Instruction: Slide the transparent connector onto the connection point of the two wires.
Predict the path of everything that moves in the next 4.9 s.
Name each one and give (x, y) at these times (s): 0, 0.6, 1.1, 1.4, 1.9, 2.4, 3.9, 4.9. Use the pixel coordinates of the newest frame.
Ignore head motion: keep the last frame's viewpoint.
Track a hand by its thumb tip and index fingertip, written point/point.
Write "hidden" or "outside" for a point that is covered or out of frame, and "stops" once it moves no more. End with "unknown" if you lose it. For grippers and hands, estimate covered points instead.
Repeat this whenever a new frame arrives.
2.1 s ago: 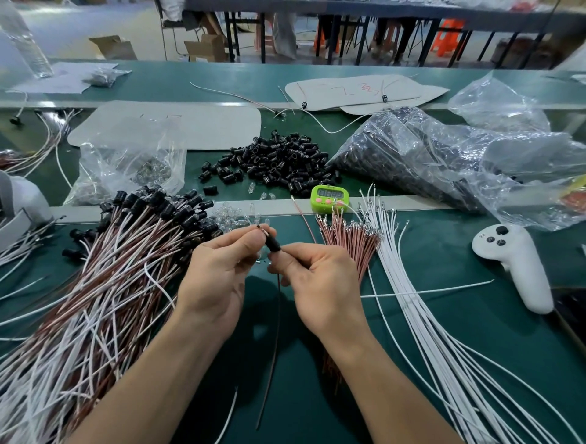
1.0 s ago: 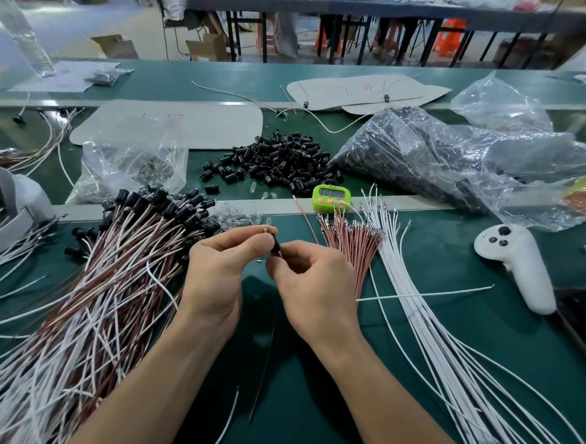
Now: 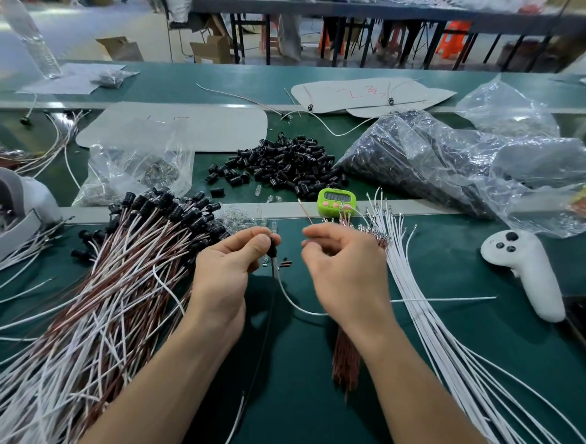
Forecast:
black sleeve: (272, 248) (262, 259) (275, 254) (276, 259) (278, 268) (275, 268) (280, 275) (278, 279)
white wire: (392, 301) (332, 345) (345, 346) (342, 373) (321, 380) (311, 375) (298, 382) (294, 382)
brown wire: (266, 334) (250, 343) (250, 331) (250, 336) (252, 343) (244, 333) hidden hidden
transparent connector: hidden hidden hidden hidden hidden (295, 221) (289, 248) (288, 250)
left hand: (269, 238)/(276, 233) (263, 251)/(267, 244) (274, 243)/(282, 240) (282, 264)/(288, 258) (278, 255)/(286, 255) (282, 246)/(284, 236) (284, 251)/(284, 244) (287, 255)/(289, 246)
right hand: (307, 244)/(300, 230) (294, 190)/(282, 188) (284, 191)/(278, 189) (276, 193)/(275, 191) (282, 193)/(279, 192) (300, 220)/(296, 224) (290, 242)/(289, 238) (288, 244)/(285, 241)

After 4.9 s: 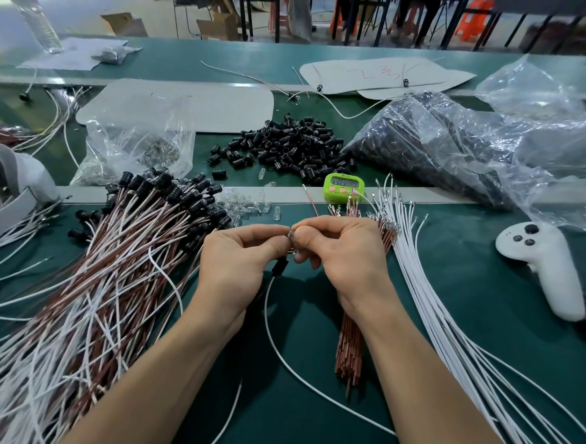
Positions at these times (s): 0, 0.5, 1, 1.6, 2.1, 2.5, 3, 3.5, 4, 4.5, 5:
black sleeve: (279, 266) (276, 270) (277, 271) (277, 277) (274, 277) (273, 273) (272, 268) (275, 267) (277, 272) (274, 287) (275, 286)
white wire: (293, 373) (293, 372) (293, 376) (290, 382) (290, 384) (290, 377) (293, 372) (295, 369) (305, 369) (297, 389) (297, 386)
brown wire: hidden hidden hidden hidden hidden (234, 322) (234, 326) (235, 329) (235, 333) (226, 344) (224, 342)
transparent connector: (291, 236) (291, 241) (292, 243) (291, 247) (290, 245) (289, 244) (284, 227) (283, 227) (288, 229) (292, 247) (301, 246)
left hand: (290, 242)/(292, 232) (289, 240)/(288, 228) (290, 243)/(291, 231) (288, 251)/(291, 239) (283, 252)/(289, 238) (289, 245)/(289, 238) (283, 235)/(285, 233) (282, 238)/(286, 235) (287, 239)/(288, 236) (288, 263)/(290, 260) (294, 256)/(299, 254)
right hand: (292, 230)/(288, 227) (292, 233)/(288, 228) (294, 231)/(287, 227) (293, 236)/(283, 231) (292, 236)/(284, 235) (290, 233)/(285, 230) (282, 239)/(282, 237) (281, 249)/(282, 244) (285, 246)/(287, 243) (281, 266)/(291, 248) (288, 262)/(288, 248)

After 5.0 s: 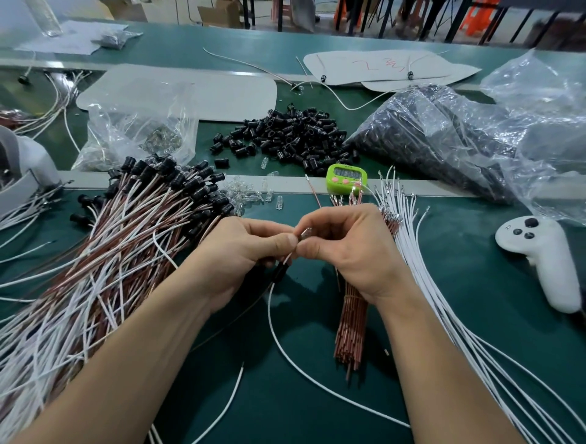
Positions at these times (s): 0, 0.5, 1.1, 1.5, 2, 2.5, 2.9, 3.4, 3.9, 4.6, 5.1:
black sleeve: (278, 273) (290, 245) (299, 232) (300, 233) (303, 231) (301, 231) (297, 235) (302, 239) (304, 236) (301, 229) (300, 229)
white wire: (299, 370) (310, 355) (286, 348) (254, 344) (254, 343) (244, 342) (237, 342) (237, 345) (242, 341) (243, 333) (239, 334)
transparent connector: (305, 233) (325, 214) (317, 218) (316, 227) (318, 223) (316, 225) (307, 229) (309, 232) hidden hidden hidden
left hand: (297, 243)/(302, 242) (303, 262)/(301, 245) (307, 246)/(296, 233) (302, 238)/(299, 235) (301, 233)/(307, 237) (301, 240)/(302, 237) (290, 241)/(301, 238) (296, 243)/(307, 246) (303, 247)/(312, 243) (298, 234)/(316, 227) (299, 239)/(304, 257)
right hand: (291, 249)/(292, 235) (307, 231)/(313, 215) (303, 235)/(304, 218) (305, 244)/(303, 223) (308, 233)/(307, 219) (305, 236)/(300, 216) (299, 236)/(292, 216) (307, 235)/(297, 224) (310, 221)/(294, 229) (307, 216)/(293, 216) (304, 222)/(293, 221)

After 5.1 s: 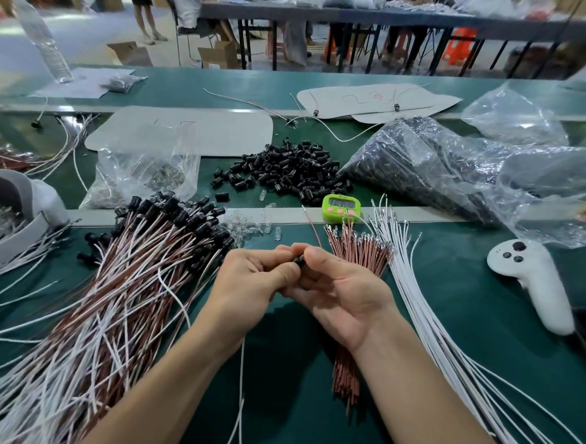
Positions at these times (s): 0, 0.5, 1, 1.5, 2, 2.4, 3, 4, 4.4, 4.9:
black sleeve: (299, 262) (299, 254) (297, 261) (299, 258) (306, 252) (307, 247) (319, 242) (302, 252) (290, 253) (288, 255)
white wire: (242, 368) (244, 362) (226, 366) (229, 363) (244, 352) (246, 350) (260, 344) (304, 346) (312, 346) (318, 347)
brown wire: hidden hidden hidden hidden hidden hidden hidden (310, 352) (322, 349) (337, 354)
transparent connector: hidden hidden hidden hidden (314, 244) (313, 240) hidden (301, 245) (285, 245) hidden
left hand: (298, 270)/(302, 290) (297, 259)/(309, 262) (299, 257)/(286, 267) (293, 264)/(298, 271) (297, 259)/(312, 270) (298, 259)/(314, 275) (307, 259)/(321, 276) (300, 261)/(305, 236) (287, 255)/(294, 242) (279, 248)/(286, 247)
right hand: (301, 255)/(291, 254) (300, 247)/(288, 247) (301, 257)/(290, 256) (299, 257)/(295, 249) (300, 264)/(300, 247) (302, 254)/(300, 246) (312, 245)/(302, 248) (301, 250)/(293, 277) (288, 261)/(282, 262) (290, 266)/(282, 267)

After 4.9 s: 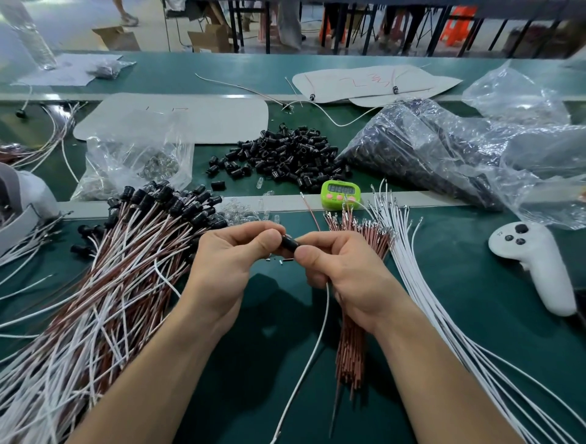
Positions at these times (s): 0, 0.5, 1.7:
black sleeve: (288, 243) (284, 247) (398, 133)
white wire: (320, 334) (311, 344) (293, 219)
brown wire: (340, 341) (322, 349) (293, 220)
left hand: (279, 236)/(285, 234) (277, 229)/(301, 235) (262, 226)/(281, 251)
right hand: (291, 254)/(282, 255) (282, 261)/(277, 260) (373, 137)/(373, 135)

